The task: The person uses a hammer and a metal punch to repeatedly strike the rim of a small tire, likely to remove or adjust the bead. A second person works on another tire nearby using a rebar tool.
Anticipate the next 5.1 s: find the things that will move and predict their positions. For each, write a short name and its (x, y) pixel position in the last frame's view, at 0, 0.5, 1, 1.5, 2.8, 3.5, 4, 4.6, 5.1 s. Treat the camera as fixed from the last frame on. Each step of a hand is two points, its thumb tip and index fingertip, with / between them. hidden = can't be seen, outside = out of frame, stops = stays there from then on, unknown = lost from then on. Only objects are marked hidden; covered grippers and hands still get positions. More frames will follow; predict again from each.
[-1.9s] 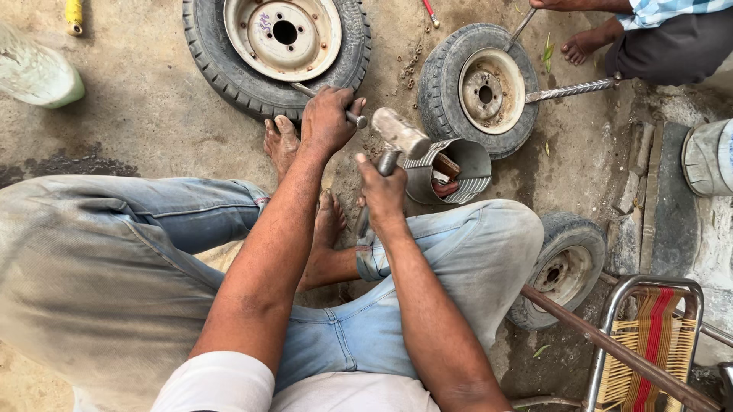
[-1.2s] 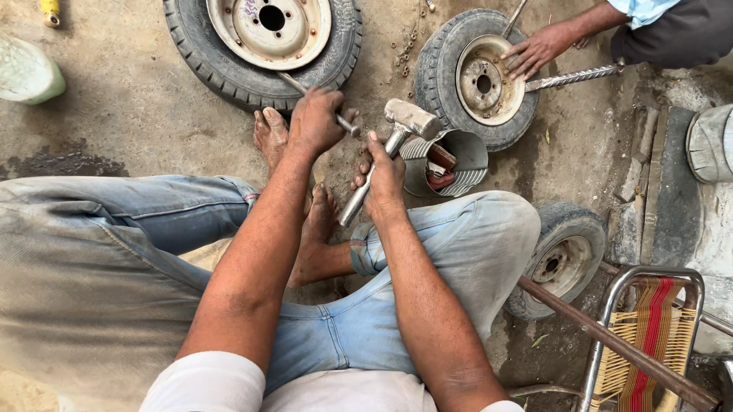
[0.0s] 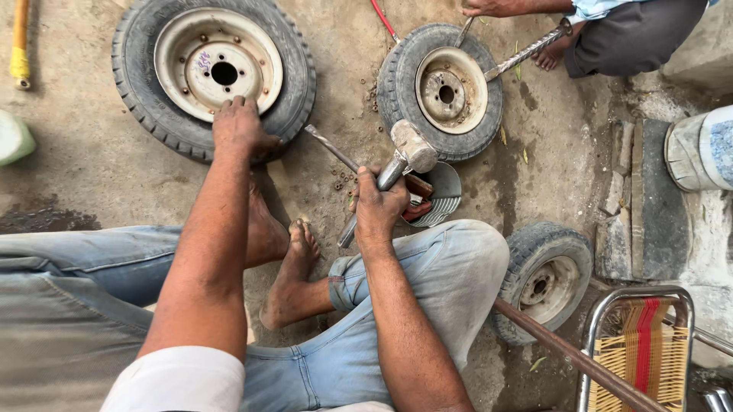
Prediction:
steel-handled hammer: (386, 180) (385, 185) (424, 245) (369, 236) (393, 216) (395, 197) (436, 198) (426, 210) (391, 199)
long metal punch: (353, 165) (351, 174) (380, 237) (299, 240) (347, 211) (361, 189) (327, 156) (331, 155) (318, 166)
tire on cream rim with purple writing: (218, 69) (219, 96) (227, 118) (227, 166) (231, 105) (224, 160) stops
left hand: (277, 143)/(250, 109) (278, 171)/(246, 114) (265, 173)/(242, 112) (246, 222)/(234, 210) (262, 174)/(238, 129) (354, 194)/(351, 181) (346, 165)/(337, 159) (345, 167)/(341, 156) (333, 210)/(329, 206)
right hand: (363, 169)/(369, 170) (359, 175)/(363, 177) (376, 226)/(387, 234) (307, 230)/(320, 235) (356, 205)/(366, 208) (365, 194)/(375, 191) (413, 188)/(415, 195) (380, 202)/(386, 223) (366, 192)/(371, 206)

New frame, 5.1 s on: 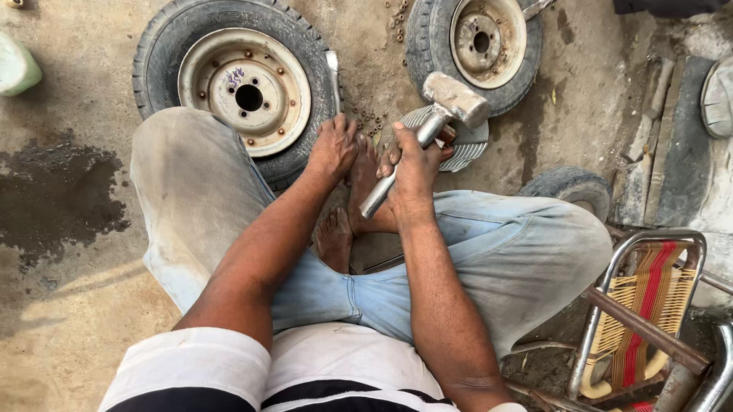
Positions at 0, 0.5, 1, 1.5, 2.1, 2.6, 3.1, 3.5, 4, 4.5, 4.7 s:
steel-handled hammer: (424, 137) (516, 155) (398, 163) (468, 190) (397, 184) (413, 179) (475, 200) (454, 200) (462, 201) (454, 204) (452, 205)
long metal punch: (338, 103) (358, 113) (358, 113) (361, 119) (344, 126) (371, 132) (458, 139) (447, 147) (461, 146) (450, 152) (446, 155)
tire on cream rim with purple writing: (242, 93) (242, 93) (242, 93) (242, 93) (242, 93) (242, 93) (241, 90) (241, 92) (341, 101) (291, 57) (271, 38)
left hand: (353, 150)/(348, 147) (389, 107)/(369, 119) (384, 108)/(368, 118) (389, 115)/(373, 125) (377, 123)/(361, 134) (396, 113)/(379, 143) (280, 100)/(261, 101) (286, 79)/(277, 98) (300, 54)/(327, 96) outside/(228, 15) (93, 1)/(169, 5)
right hand: (397, 130)/(402, 145) (482, 139)/(487, 152) (375, 156)/(376, 163) (423, 170)/(432, 184) (385, 181)/(395, 193) (403, 158)/(387, 164) (456, 190)/(430, 196) (442, 184)/(426, 195) (450, 182)/(432, 194) (443, 185)/(426, 195) (440, 188)/(425, 198)

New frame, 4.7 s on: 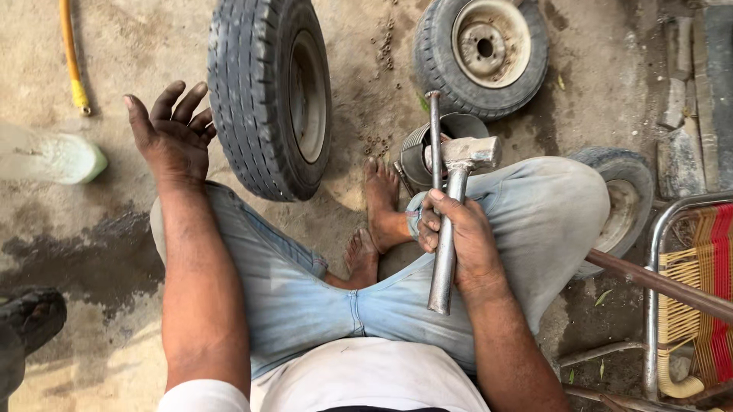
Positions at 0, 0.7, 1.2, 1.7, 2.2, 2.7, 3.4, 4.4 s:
steel-handled hammer: (452, 206) (447, 207) (447, 207) (454, 214) (451, 215) (433, 222) (484, 209) (557, 166)
long metal punch: (436, 160) (428, 161) (428, 165) (439, 176) (436, 177) (386, 180) (344, 126) (351, 120)
tire on cream rim with purple writing: (271, 94) (220, 85) (241, 88) (244, 76) (243, 111) (234, 109) stops
left hand: (130, 99)/(187, 88) (124, 140)/(152, 121) (230, 116)/(203, 108) (293, 159)/(269, 106) (292, 186)/(273, 152) (395, 133)/(395, 147) (380, 109)/(365, 130) (379, 114)/(370, 121)
right hand: (436, 192)/(426, 204) (434, 190)/(424, 201) (435, 192)/(425, 203) (441, 196)/(432, 206) (437, 199)/(427, 209) (413, 225)/(403, 212) (466, 208)/(465, 211) (494, 142)/(482, 166)

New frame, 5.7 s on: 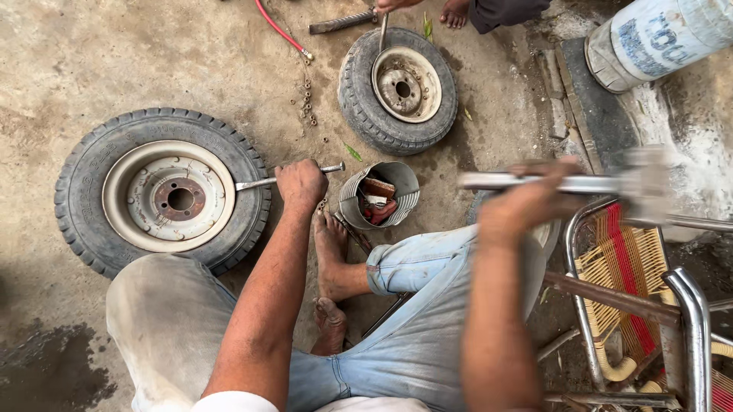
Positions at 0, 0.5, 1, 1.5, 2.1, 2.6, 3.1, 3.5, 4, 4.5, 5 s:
steel-handled hammer: (584, 184) (517, 171) (355, 200) (522, 174) (354, 181) (570, 99) (404, 139) (514, 80) (505, 85) (348, 183) (565, 118)
long metal punch: (291, 177) (285, 177) (281, 180) (282, 191) (274, 174) (267, 160) (263, 166) (263, 165) (265, 176) (263, 187) (263, 195)
left hand: (312, 176)/(313, 180) (307, 178)/(308, 182) (306, 179)/(307, 178) (312, 187)/(312, 195) (300, 170)/(303, 177) (292, 149)/(296, 155) (288, 151)/(288, 152) (293, 153)/(294, 155) (296, 164)/(297, 166) (298, 175)/(301, 179) (305, 184)/(308, 183)
right hand: (553, 161)/(555, 171) (503, 164)/(500, 166) (339, 204)/(343, 205) (519, 162)/(515, 172) (337, 185)/(343, 186) (612, 59)/(591, 74) (394, 151)/(399, 153) (464, 73)/(473, 78) (484, 97)/(488, 98) (338, 194)/(346, 196) (560, 90)/(565, 97)

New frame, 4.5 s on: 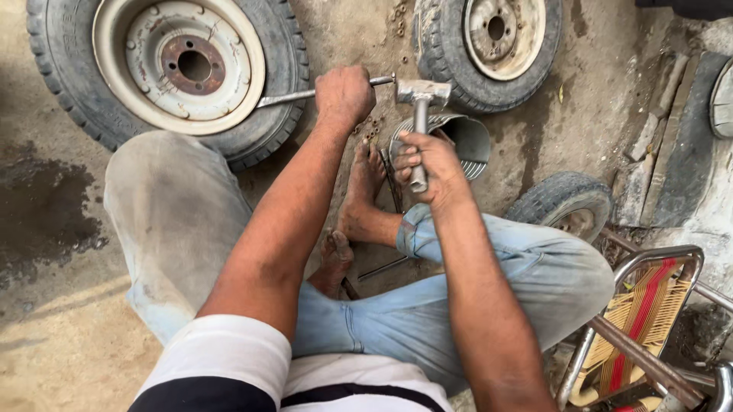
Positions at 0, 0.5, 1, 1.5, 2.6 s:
steel-handled hammer: (420, 124) (729, 160) (496, 115) (364, 209) (313, 183)
long metal punch: (328, 90) (325, 100) (318, 110) (324, 112) (319, 118)
left hand: (361, 89)/(362, 94) (367, 102)/(369, 102) (361, 115)/(359, 114) (333, 121)/(329, 99) (162, 134)/(143, 112)
right hand: (404, 131)/(411, 137) outside (465, 130)/(471, 133) (360, 215)/(362, 218) (549, 273)/(573, 260)

